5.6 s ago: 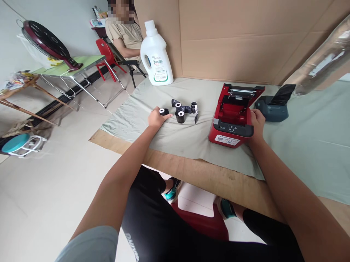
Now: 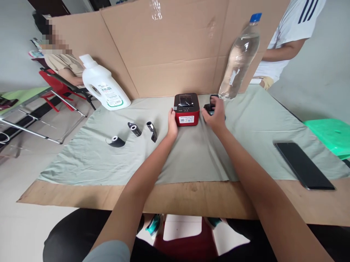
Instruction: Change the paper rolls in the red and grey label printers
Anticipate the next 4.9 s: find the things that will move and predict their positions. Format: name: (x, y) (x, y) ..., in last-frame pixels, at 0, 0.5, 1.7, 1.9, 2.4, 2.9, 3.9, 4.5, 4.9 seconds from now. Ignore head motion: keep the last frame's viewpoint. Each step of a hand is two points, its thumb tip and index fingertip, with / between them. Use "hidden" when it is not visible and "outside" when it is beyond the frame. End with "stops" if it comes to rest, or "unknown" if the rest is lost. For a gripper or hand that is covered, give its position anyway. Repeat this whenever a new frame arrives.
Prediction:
grey label printer: (212, 110) (214, 115) (195, 136) (195, 137) (197, 141) (198, 141) (199, 142) (199, 144) (200, 149)
left hand: (175, 109)/(176, 105) (191, 143)/(192, 132) (182, 147)/(186, 138) (182, 147)/(187, 138) (186, 145)/(189, 133) (188, 150)/(197, 141) (190, 151)/(193, 135) (200, 163)/(190, 134) (201, 159)/(193, 136)
right hand: (200, 111)/(209, 98) (205, 125)/(222, 113) (187, 147)/(207, 130) (188, 147)/(207, 130) (205, 137)/(203, 133) (213, 116)/(201, 118) (198, 115)/(197, 114) (202, 119)/(200, 117) (206, 124)/(208, 117)

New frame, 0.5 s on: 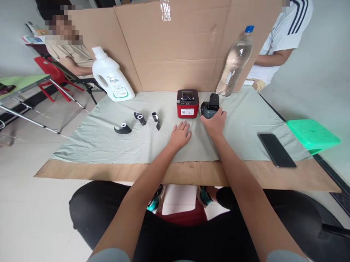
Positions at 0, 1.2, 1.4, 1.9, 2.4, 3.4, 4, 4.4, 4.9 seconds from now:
grey label printer: (209, 110) (193, 127) (193, 128) (194, 131) (195, 131) (196, 132) (196, 134) (197, 137) (196, 139)
left hand: (190, 132)/(190, 123) (182, 135)/(185, 129) (182, 135)/(186, 129) (186, 133)/(188, 123) (187, 137)/(195, 130) (189, 138)/(191, 125) (197, 148)/(189, 124) (198, 144)/(192, 125) (185, 143)/(192, 123)
right hand: (202, 117)/(217, 108) (186, 135)/(204, 122) (187, 135)/(204, 121) (201, 127)/(200, 124) (209, 109)/(199, 111) (197, 108)/(196, 108) (199, 112)/(198, 110) (203, 116)/(205, 111) (195, 130)/(197, 130)

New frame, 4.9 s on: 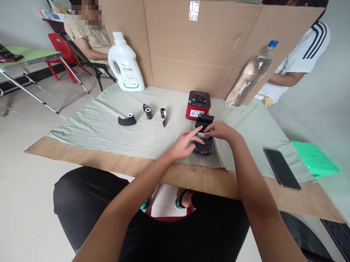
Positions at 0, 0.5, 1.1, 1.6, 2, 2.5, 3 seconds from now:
black paper roll: (202, 135) (204, 131) (190, 124) (187, 120) (187, 119) (186, 125) (187, 127)
left hand: (192, 145)/(203, 125) (192, 139)/(196, 121) (188, 126)/(188, 122) (185, 124)/(182, 117) (187, 127)/(182, 120) (191, 133)/(182, 115) (189, 134)/(186, 120)
right hand: (203, 134)/(205, 134) (208, 134)/(210, 133) (192, 128)/(192, 124) (186, 123)/(186, 119) (190, 119)/(188, 114) (191, 123)/(186, 119) (190, 125)/(188, 119)

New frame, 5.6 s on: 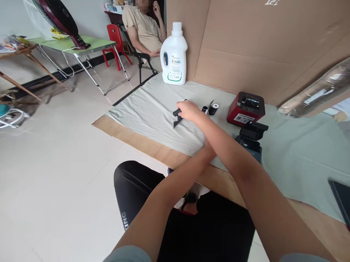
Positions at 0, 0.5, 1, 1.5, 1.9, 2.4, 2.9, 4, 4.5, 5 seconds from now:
red label printer: (246, 110) (246, 110) (246, 110) (246, 110) (246, 110) (246, 110) (246, 110) (246, 110) (250, 110) (251, 137)
grey label printer: (249, 147) (249, 147) (249, 147) (249, 153) (254, 153) (259, 157) (264, 160) (293, 127) (320, 129) (320, 129)
black paper roll: (178, 114) (296, 142) (253, 145) (251, 144) (251, 145) hidden hidden hidden hidden hidden
right hand: (180, 115)/(177, 112) (286, 140)/(282, 139) (253, 141)/(248, 139) (249, 143)/(248, 141) (267, 133)/(261, 132) (257, 146)/(252, 140) (255, 157)/(261, 146) (266, 132)/(302, 126) (246, 118)/(259, 103) (245, 151)/(270, 133)

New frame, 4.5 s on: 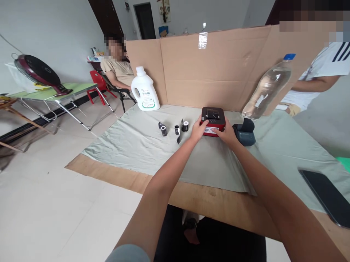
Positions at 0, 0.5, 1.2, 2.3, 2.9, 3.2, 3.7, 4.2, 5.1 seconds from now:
red label printer: (213, 122) (214, 146) (214, 147) (214, 147) stops
black paper roll: hidden hidden hidden (219, 142) (219, 142) (213, 143) (217, 136) (224, 126) (209, 130)
left hand: (207, 120)/(205, 113) (205, 157)/(200, 138) (197, 154)/(201, 148) (195, 152)/(196, 141) (205, 166)/(210, 155) (206, 168)/(210, 156) (196, 156)/(197, 149) (208, 129)/(205, 128) (202, 137)/(199, 127)
right hand: (210, 129)/(218, 114) (213, 160)/(228, 139) (214, 163)/(228, 142) (229, 116)/(228, 124) (217, 137)/(215, 144) (212, 146)/(210, 148) (217, 141)/(212, 142) (216, 132)/(208, 127) (208, 134)/(205, 130)

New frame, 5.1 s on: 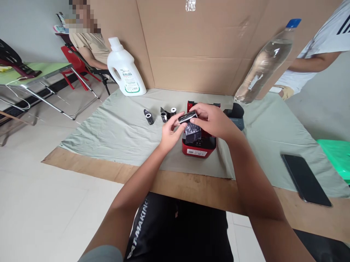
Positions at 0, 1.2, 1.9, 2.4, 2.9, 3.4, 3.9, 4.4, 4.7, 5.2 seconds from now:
black paper roll: (188, 117) (192, 129) (188, 126) (182, 124) (182, 116) (147, 120) (149, 128) (148, 126) stops
left hand: (187, 125)/(185, 113) (191, 137)/(194, 114) (191, 134)/(189, 113) (189, 131)/(184, 124) (183, 121)/(181, 118) (151, 124)/(145, 117) (153, 131)/(151, 126) (153, 130)/(149, 126) (153, 131)/(151, 126) (153, 131)/(150, 123)
right hand: (192, 121)/(189, 117) (205, 130)/(195, 122) (197, 116)/(195, 114) (188, 127)/(186, 117) (185, 124)/(183, 118) (156, 156)/(148, 143) (150, 181)/(141, 175) stops

